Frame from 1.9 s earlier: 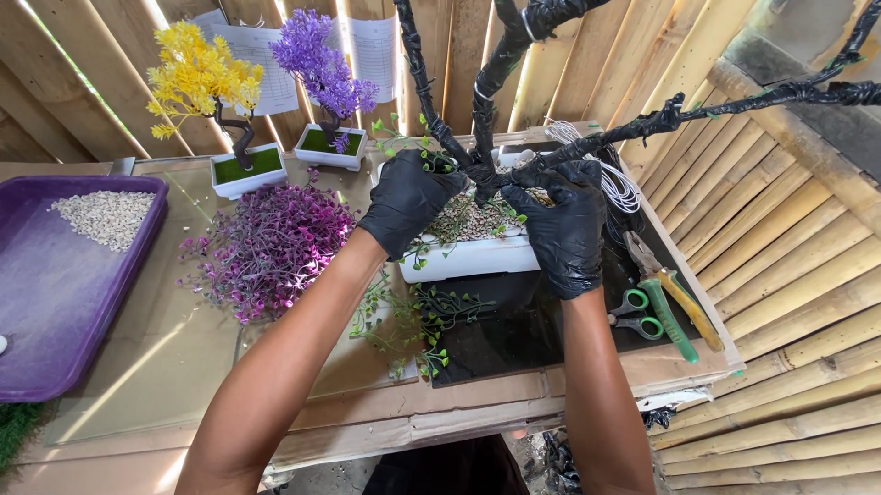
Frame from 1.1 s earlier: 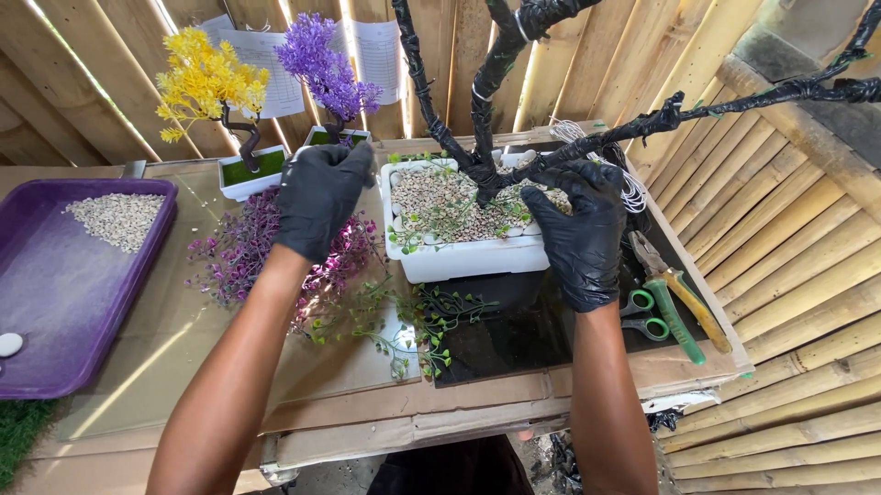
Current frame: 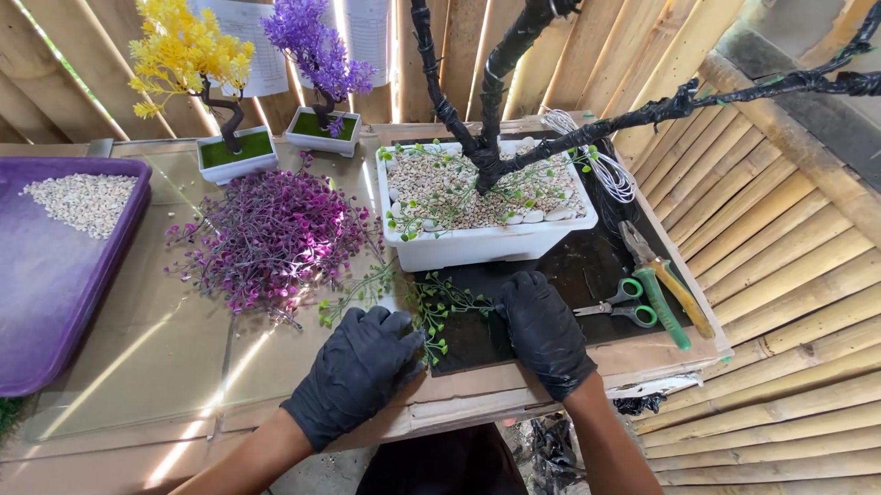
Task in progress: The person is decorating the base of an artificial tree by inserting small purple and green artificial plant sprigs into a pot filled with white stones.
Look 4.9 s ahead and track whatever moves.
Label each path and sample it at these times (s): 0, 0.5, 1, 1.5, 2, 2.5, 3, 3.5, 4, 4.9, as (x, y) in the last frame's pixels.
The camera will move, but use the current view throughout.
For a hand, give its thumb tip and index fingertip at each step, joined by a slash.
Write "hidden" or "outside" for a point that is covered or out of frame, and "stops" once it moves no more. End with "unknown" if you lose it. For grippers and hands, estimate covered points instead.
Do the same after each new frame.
green plant sprig: (452, 298) (470, 292) (465, 362) (471, 407) (481, 180) (519, 164) (518, 160) (515, 161) (513, 160) (536, 183)
left hand: (422, 361)/(416, 337) (441, 354)/(435, 309) (476, 366)/(475, 289) (490, 353)/(508, 347) (491, 205)/(489, 192) (507, 172)/(502, 158) (510, 169)/(503, 157) (510, 173)/(505, 158) (514, 164)/(503, 154) (507, 187)/(487, 170)
right hand: (511, 293)/(507, 292) (527, 307)/(524, 295) (517, 341)/(514, 335) (499, 340)/(500, 333) (552, 208)/(558, 199) (528, 167)/(543, 160) (524, 166)/(542, 152) stops

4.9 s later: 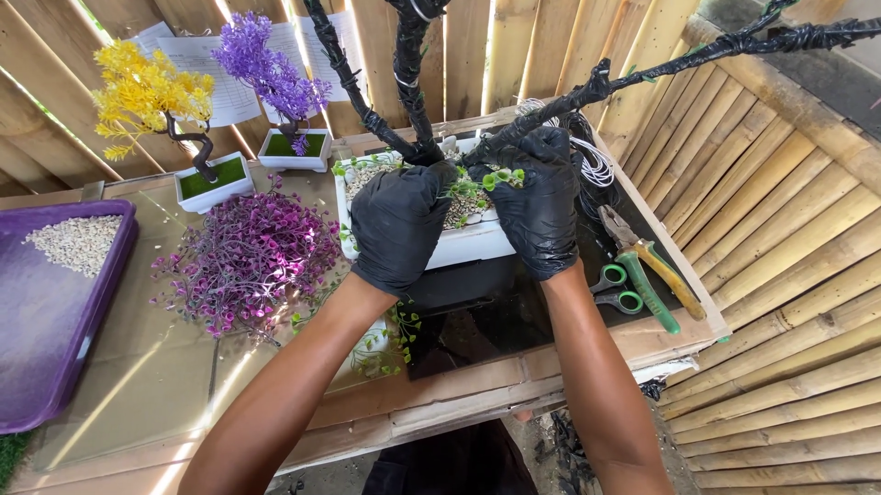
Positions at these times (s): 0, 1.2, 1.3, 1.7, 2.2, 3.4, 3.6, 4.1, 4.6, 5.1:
green plant sprig: (486, 182) (496, 216) (496, 216) (470, 219) (406, 232) (406, 232) (406, 232) (406, 232) (406, 232) hidden
green plant sprig: (403, 327) (403, 327) (403, 327) (403, 327) (403, 327) (410, 300) (430, 305) (577, 210) (558, 191) (535, 265)
left hand: (460, 188)/(439, 173) (458, 196)/(447, 180) (456, 195)/(447, 177) (433, 213)/(450, 175) (345, 281)/(344, 210) (377, 355)/(370, 330) (411, 332)/(411, 305) (391, 279)/(367, 266) (358, 246)/(358, 245) (342, 201)/(352, 201)
right hand: (468, 163)/(486, 147) (475, 160)/(485, 146) (473, 162)/(483, 147) (480, 166)/(488, 148) (515, 195)/(523, 187) (425, 315)/(430, 301) (453, 308)/(458, 305) (578, 208)/(586, 200) (563, 202)/(571, 194) (529, 255)/(538, 259)

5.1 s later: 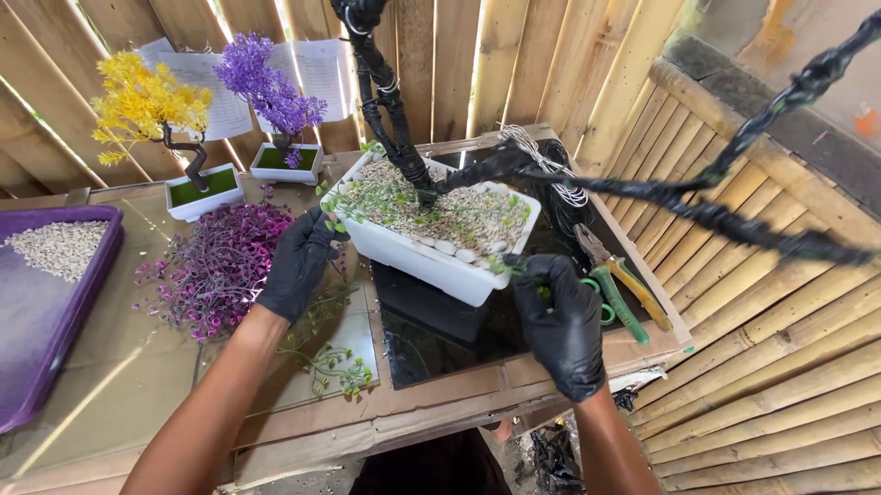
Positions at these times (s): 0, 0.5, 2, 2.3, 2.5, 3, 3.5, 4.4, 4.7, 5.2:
white pot with black artificial tree: (428, 220) (416, 224) (421, 239) (424, 239) (420, 240) stops
left hand: (334, 211)/(343, 212) (330, 192)/(341, 196) (423, 326)/(403, 290) (409, 326)/(385, 275) (398, 323)/(368, 249) (350, 296)/(351, 232) (316, 203)/(332, 165) (379, 192)/(387, 126) (387, 205)/(392, 154) (385, 194)/(396, 142)
right hand: (511, 263)/(519, 267) (445, 331)/(437, 317) (439, 142)/(436, 138) (442, 116)/(433, 136) (435, 143)/(441, 138) (484, 155)/(493, 155) (458, 211)/(462, 208) (451, 215)/(457, 214) stops

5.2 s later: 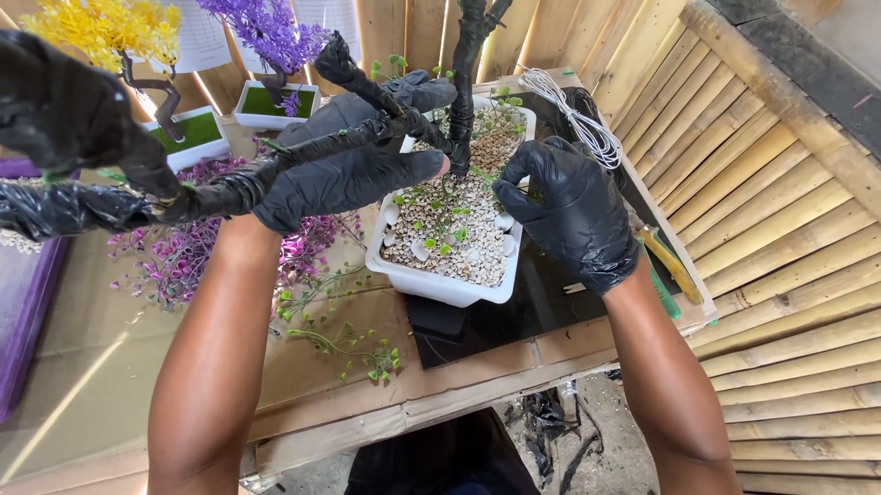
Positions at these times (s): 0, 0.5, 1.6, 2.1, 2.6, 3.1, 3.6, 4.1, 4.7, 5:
green plant sprig: hidden hidden hidden hidden hidden (503, 239) (492, 237) (482, 243) stops
green plant sprig: (357, 352) (357, 352) (357, 352) (357, 352) (357, 352) (357, 352) (357, 352) (357, 352) (373, 358) (383, 360)
left hand: (436, 164)/(447, 96) (440, 170)/(450, 91) (428, 148)/(449, 117) (429, 142)/(453, 115) (423, 145)/(450, 120) (428, 151)/(446, 107) (440, 160)/(450, 110) (424, 162)/(443, 100) (337, 330)/(341, 306) (356, 305)/(349, 274)
right hand: (503, 182)/(511, 188) (502, 183)/(511, 189) (476, 169)/(476, 163) (481, 142)/(494, 149) (474, 179)/(501, 149) (470, 165)/(481, 169) (463, 168)/(482, 173) (502, 152)/(508, 152) (390, 364)/(392, 350) (429, 362)/(431, 360)

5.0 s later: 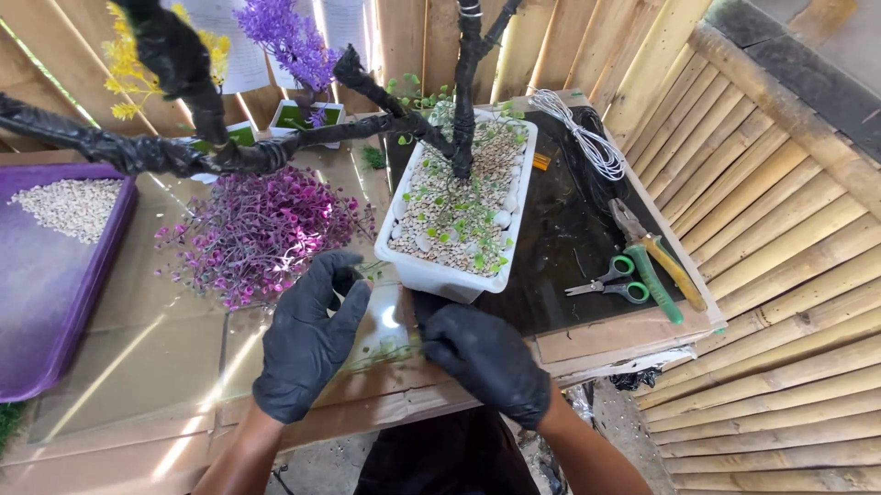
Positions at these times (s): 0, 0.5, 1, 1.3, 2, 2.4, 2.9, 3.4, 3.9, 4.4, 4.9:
white pot with black artificial tree: (458, 202) (458, 202) (453, 200) (466, 202) (479, 209) stops
green plant sprig: (390, 352) (636, 124) (527, 88) (566, 123) (626, 178) (530, 308) (493, 333) (516, 322) (506, 301) (499, 312) (562, 238)
left hand: (363, 288)/(358, 261) (427, 315)/(361, 261) (452, 323)/(393, 267) (419, 290)/(384, 233) (389, 257)/(371, 198) (456, 328)/(452, 268) (463, 356)/(460, 315) (468, 313)/(472, 298) (484, 311)/(488, 304) (471, 307)/(475, 307) (437, 304)/(437, 287)
right hand: (429, 347)/(431, 346) (616, 147)/(622, 162) (535, 107)/(540, 108) (572, 131)/(583, 133) (645, 184)/(660, 189) (585, 315)/(593, 317) (532, 341)/(537, 334) (527, 340)/(541, 297) (509, 310)/(514, 306) (490, 315)/(488, 299) (541, 207)/(546, 245)

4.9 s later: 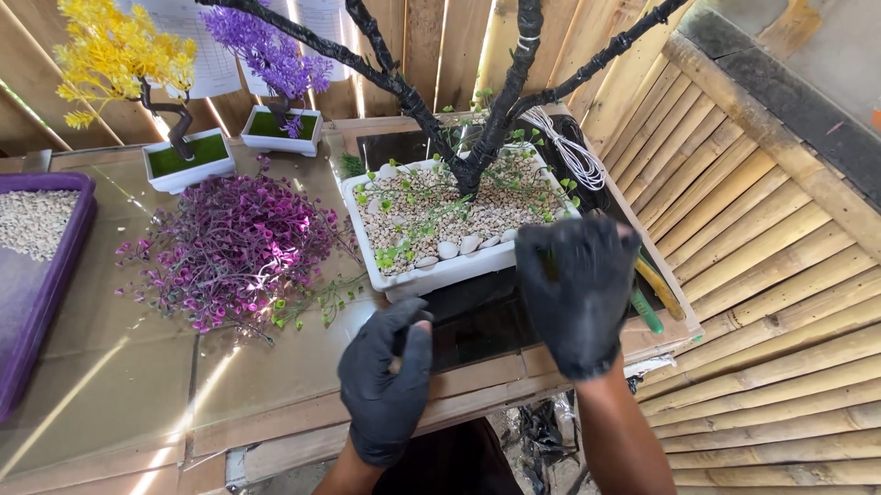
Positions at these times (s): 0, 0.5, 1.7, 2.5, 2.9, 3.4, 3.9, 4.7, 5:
green plant sprig: (548, 258) hidden hidden hidden hidden hidden hidden (497, 251) (489, 250)
left hand: (420, 325)/(421, 307) (400, 321)/(367, 290) (410, 333)/(369, 299) (408, 334)/(368, 298) (409, 336)/(369, 298) (410, 339)/(369, 299) (409, 337)/(369, 296) stops
right hand: (525, 224)/(531, 263) (503, 174)/(504, 179) (501, 179)/(498, 179) (498, 179)/(496, 179) (498, 178)/(496, 179) (502, 178)/(496, 186) (498, 170)/(497, 180) (481, 180)/(495, 179) (483, 176)/(494, 172)

